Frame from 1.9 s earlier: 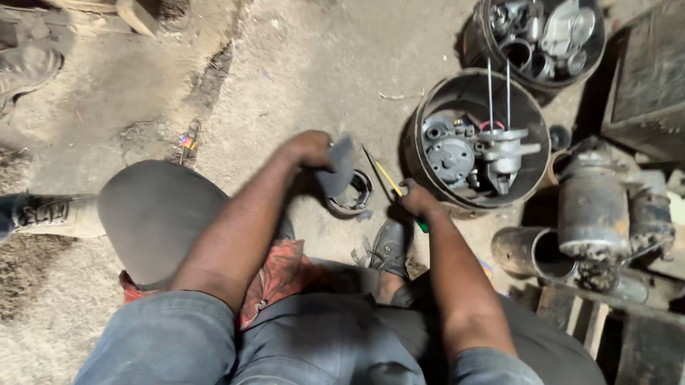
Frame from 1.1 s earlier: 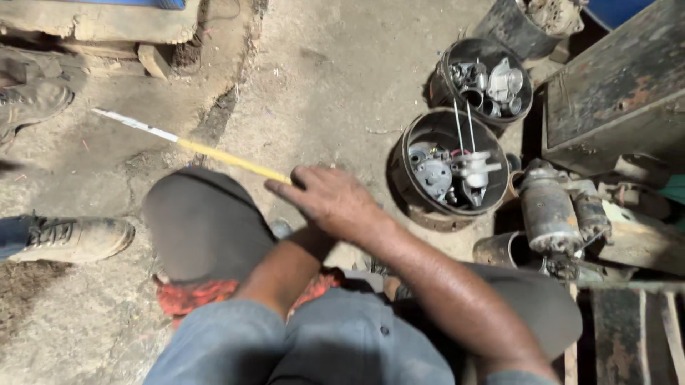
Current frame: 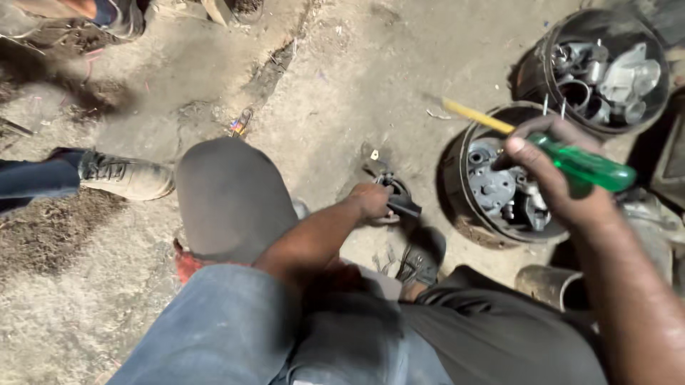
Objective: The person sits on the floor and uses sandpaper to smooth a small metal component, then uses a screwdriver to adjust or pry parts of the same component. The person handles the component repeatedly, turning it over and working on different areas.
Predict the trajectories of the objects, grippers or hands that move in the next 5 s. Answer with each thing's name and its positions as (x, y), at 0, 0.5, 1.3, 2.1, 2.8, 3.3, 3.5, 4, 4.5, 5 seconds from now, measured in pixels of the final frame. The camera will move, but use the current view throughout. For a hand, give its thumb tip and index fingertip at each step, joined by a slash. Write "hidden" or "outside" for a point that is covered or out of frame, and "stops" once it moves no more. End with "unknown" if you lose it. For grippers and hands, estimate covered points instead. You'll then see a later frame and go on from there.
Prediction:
green-handled screwdriver with yellow shaft: (508, 129) (492, 142) (483, 148) (446, 138) (394, 134) (378, 129) (373, 128) (373, 139) (381, 129) (365, 138)
dark grey sandpaper piece: (402, 203) (393, 212) (400, 227) (382, 239) stops
round metal motor housing with wire terminal: (386, 200) (383, 204) (380, 226) (377, 232) stops
left hand: (386, 216)/(384, 201) (375, 216)/(378, 203) (389, 244)/(386, 242) (421, 157)/(427, 127) (349, 176)/(356, 160) (348, 175)/(354, 164) (350, 175)/(359, 163) (350, 172)/(356, 165) (347, 174)/(350, 165) (346, 172)/(349, 166)
right hand: (501, 147)/(505, 144) (493, 147)/(493, 146) (478, 148)/(478, 148) (440, 142)/(441, 138) (368, 121)/(368, 122) (367, 112)/(370, 110) (362, 107)/(364, 106) (360, 119)/(361, 114) (367, 112)/(368, 108) (356, 119)/(359, 115)

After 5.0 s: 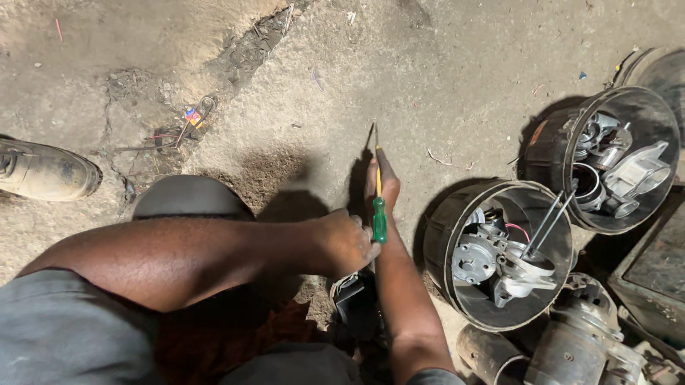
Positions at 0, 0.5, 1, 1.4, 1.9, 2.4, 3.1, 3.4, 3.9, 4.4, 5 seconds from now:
green-handled screwdriver with yellow shaft: (378, 184) (382, 192) (367, 201) (340, 184) (359, 192) (341, 195) (382, 213) (382, 197) (379, 208) (395, 229) (388, 227)
left hand: (355, 261)/(358, 248) (358, 257)/(357, 246) (345, 271)/(345, 263) (327, 284)/(331, 273) (328, 279)/(336, 266) (334, 272)/(338, 263) (334, 274)/(336, 262) (336, 275)/(339, 263) stops
right hand: (374, 159)/(379, 149) (374, 169)/(379, 157) (356, 172)/(358, 160) (337, 160)/(338, 150) (347, 167)/(347, 155) (338, 177)/(338, 163) (370, 188)/(372, 175) (373, 176)/(375, 165) (375, 185)/(379, 175) (386, 203)/(388, 191) (389, 204)/(391, 192)

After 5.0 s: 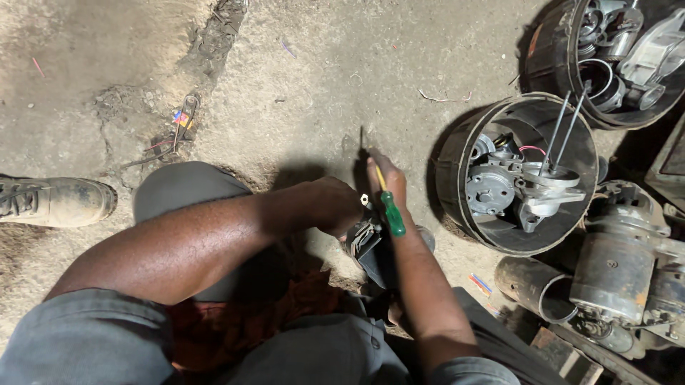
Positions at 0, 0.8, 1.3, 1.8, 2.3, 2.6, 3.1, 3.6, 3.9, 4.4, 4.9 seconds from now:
green-handled screwdriver with yellow shaft: (382, 183) (402, 173) (418, 177) (382, 134) (395, 171) (372, 145) (357, 144) (350, 168) (363, 177) (384, 189) (394, 134)
left hand: (337, 241)/(339, 226) (338, 240)/(345, 228) (337, 242)/(342, 227) (339, 243)/(340, 226) (339, 244)/(340, 229) (336, 245)/(336, 227) (336, 248)/(336, 230) (337, 249)/(338, 230) (341, 254)/(342, 233) (350, 231)/(380, 215) (326, 251)/(327, 239)
right hand: (377, 159)/(378, 148) (397, 154)/(399, 143) (412, 152)/(416, 143) (372, 114)/(374, 106) (386, 145)/(389, 137) (359, 123)/(362, 114) (343, 123)/(347, 113) (339, 145)/(342, 133) (344, 155)/(346, 145) (338, 151)/(341, 148) (369, 120)/(369, 116)

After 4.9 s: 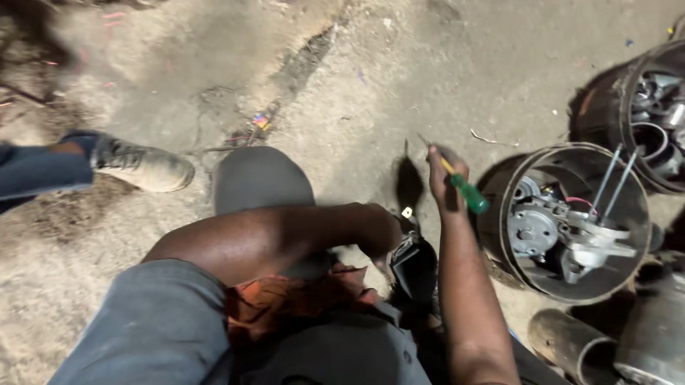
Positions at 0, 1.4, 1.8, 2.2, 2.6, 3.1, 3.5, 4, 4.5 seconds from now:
green-handled screwdriver with yellow shaft: (451, 171) (448, 157) (410, 170) (425, 193) (448, 201) (432, 153) (431, 151) (432, 166) (457, 231)
right hand: (432, 154)/(431, 152) (433, 138)/(432, 137) (396, 147)/(396, 141) (412, 169)/(412, 165) (438, 176)/(439, 173) (422, 135)/(422, 133) (421, 136)/(421, 135) (422, 142)/(422, 135) (444, 206)/(445, 196)

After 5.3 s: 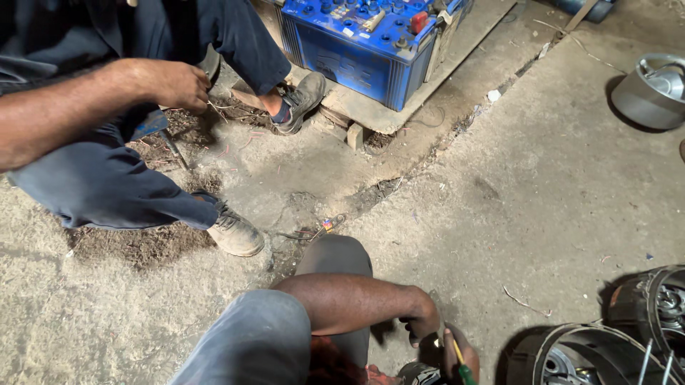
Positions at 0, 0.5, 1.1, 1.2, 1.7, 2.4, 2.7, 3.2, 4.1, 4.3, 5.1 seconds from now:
green-handled screwdriver with yellow shaft: (459, 357) (457, 366) (466, 364) (468, 360) (469, 344) (486, 340) (481, 332) (483, 304) (444, 269) (446, 273) (445, 289)
left hand: (412, 347)/(413, 337) (411, 341)/(409, 328) (405, 334)/(408, 318) (405, 336)/(408, 320) (406, 339)/(409, 326) (405, 345)/(405, 329) (401, 342)/(402, 333) (401, 350)/(404, 343) unknown
right hand: (449, 322)/(450, 316) (443, 324)/(444, 317) (442, 329)/(443, 323) (443, 328)/(444, 322) (439, 324)/(441, 316) (442, 323)/(443, 319) (444, 324)/(446, 319) (453, 309)/(454, 304) (418, 280)/(419, 276) (420, 286)/(420, 281) (416, 295)/(418, 290)

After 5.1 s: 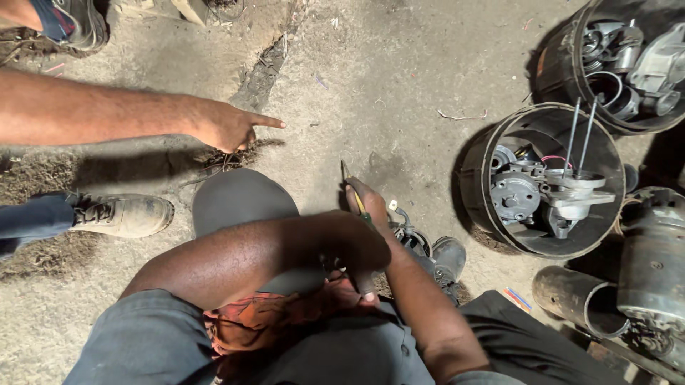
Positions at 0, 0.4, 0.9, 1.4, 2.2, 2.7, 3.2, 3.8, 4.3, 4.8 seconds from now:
green-handled screwdriver with yellow shaft: (362, 207) (404, 205) (452, 217) (461, 242) (515, 279) stops
right hand: (348, 187)/(348, 178) (386, 172)/(390, 160) (431, 195)/(426, 185) (435, 222)/(428, 207) (442, 157)/(423, 131) (475, 156)/(471, 108) outside (607, 79)/outside (427, 163)/(426, 117) (434, 178)/(437, 147)

